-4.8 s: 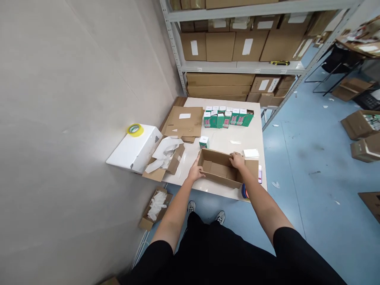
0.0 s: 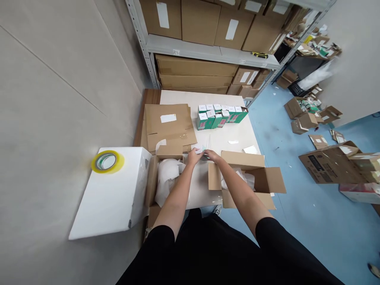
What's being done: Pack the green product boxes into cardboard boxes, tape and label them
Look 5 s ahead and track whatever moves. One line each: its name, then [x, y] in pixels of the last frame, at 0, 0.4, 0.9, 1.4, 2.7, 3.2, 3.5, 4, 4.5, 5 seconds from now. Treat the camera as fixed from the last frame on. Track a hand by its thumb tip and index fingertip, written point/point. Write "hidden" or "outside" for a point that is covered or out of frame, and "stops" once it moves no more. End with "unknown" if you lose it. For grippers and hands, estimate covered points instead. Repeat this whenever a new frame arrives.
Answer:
green product box: [201, 153] [200, 147] [204, 139] [232, 163] [229, 171] stops
white padding sheet: [167, 177] [167, 177] [167, 177] [167, 177] [167, 177] [170, 181] [169, 183] [170, 176] [158, 182] [173, 182]
left hand: [202, 154]/[199, 150] [196, 147]/[193, 144] [195, 145]/[192, 140] [232, 170]/[229, 166] [191, 183]/[188, 176] [160, 195]/[159, 187] [157, 194]/[157, 186] [166, 181]/[165, 177] [142, 182]/[143, 177] [185, 183]/[186, 174]
right hand: [204, 152]/[202, 153] [207, 147]/[205, 145] [219, 144]/[221, 137] [253, 171]/[254, 162] [208, 174]/[205, 164] [176, 176]/[173, 165] [179, 173]/[176, 164] [179, 171]/[177, 170] [175, 166]/[175, 165] [184, 175]/[188, 172]

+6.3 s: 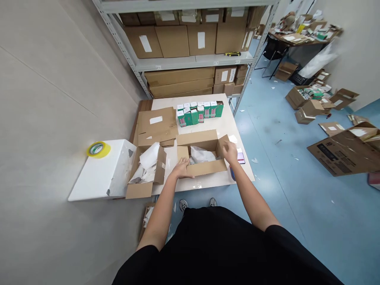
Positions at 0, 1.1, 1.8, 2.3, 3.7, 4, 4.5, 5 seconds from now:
blue and orange tape dispenser: [232, 173] [232, 173] [232, 173] [235, 168] [206, 152] [206, 152] [203, 151] [206, 154]
left hand: [193, 179]/[190, 160] [183, 157]/[172, 148] [192, 150]/[190, 145] [196, 161]/[190, 152] [191, 162]/[190, 153] [196, 141]/[198, 144] [194, 142]/[193, 144] [172, 144]/[172, 145]
right hand: [224, 146]/[224, 141] [218, 153]/[225, 149] [217, 151]/[226, 144] [233, 161]/[235, 157] [205, 154]/[204, 153] [203, 155]/[204, 154] [200, 154]/[202, 154] [203, 154]/[208, 154]

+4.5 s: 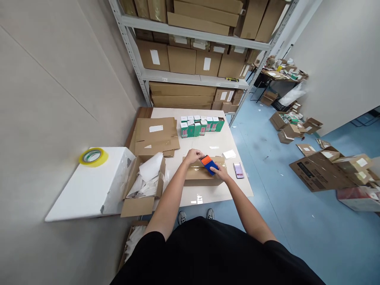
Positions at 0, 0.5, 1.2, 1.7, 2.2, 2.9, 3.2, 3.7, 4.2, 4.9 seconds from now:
long brown cardboard shipping box: [203, 170] [203, 170] [203, 170] [207, 169] [211, 169] [223, 168] [221, 169] [205, 165] [210, 165] [216, 165]
blue and orange tape dispenser: [210, 165] [213, 167] [205, 164] [204, 163] [213, 163] [259, 168] [257, 171] [224, 159] [192, 155] [214, 158]
left hand: [205, 155]/[203, 157] [181, 156]/[181, 157] [180, 166]/[178, 169] unknown
right hand: [210, 168]/[210, 167] [213, 168]/[216, 167] [205, 164]/[210, 165] [203, 162]/[209, 163] [210, 164]/[217, 163] [255, 168]/[264, 169] [253, 170]/[263, 172] [222, 157]/[230, 161] [189, 154]/[197, 151] [212, 157]/[219, 156]

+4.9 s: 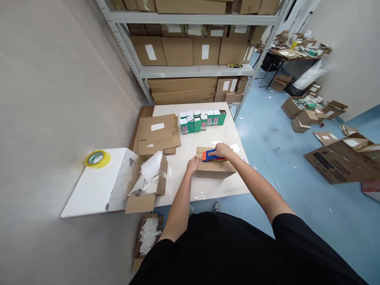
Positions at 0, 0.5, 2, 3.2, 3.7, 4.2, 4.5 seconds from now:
long brown cardboard shipping box: [215, 162] [216, 160] [207, 166] [226, 164] [210, 160] [199, 164] [190, 167]
blue and orange tape dispenser: [211, 156] [256, 160] [205, 161] [263, 167] [229, 156] [190, 152] [188, 158]
left hand: [198, 155]/[199, 158] [197, 155]/[199, 158] [191, 158]/[191, 159] [207, 160]/[206, 161] [190, 154]/[184, 151] unknown
right hand: [209, 155]/[217, 153] [253, 159]/[262, 160] [202, 160]/[210, 158] [261, 166]/[270, 167] [228, 154]/[237, 157] [186, 151]/[193, 147] [182, 159]/[189, 152]

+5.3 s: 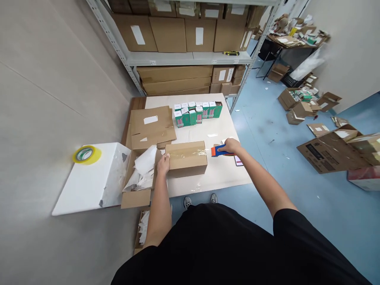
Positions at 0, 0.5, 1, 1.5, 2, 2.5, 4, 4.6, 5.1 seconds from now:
long brown cardboard shipping box: [186, 158] [184, 157] [184, 157] [191, 154] [197, 152] stops
blue and orange tape dispenser: [221, 150] [224, 159] [231, 171] stops
white label sticker: hidden hidden hidden hidden hidden hidden [228, 139] [218, 138] [211, 139]
left hand: [168, 154]/[168, 154] [167, 155]/[168, 156] [166, 155]/[168, 157] [175, 153]/[173, 149] [187, 165]/[187, 161] [190, 154]/[188, 148] [224, 140]/[224, 138] [213, 139]/[214, 137] [208, 136]/[202, 140]
right hand: [217, 151]/[224, 149] [225, 163]/[225, 162] [221, 159]/[219, 159] [205, 146]/[209, 147] [207, 166]/[210, 166] [215, 154]/[218, 148] [233, 148]/[229, 145] [227, 140]/[222, 135] [218, 136]/[217, 138]

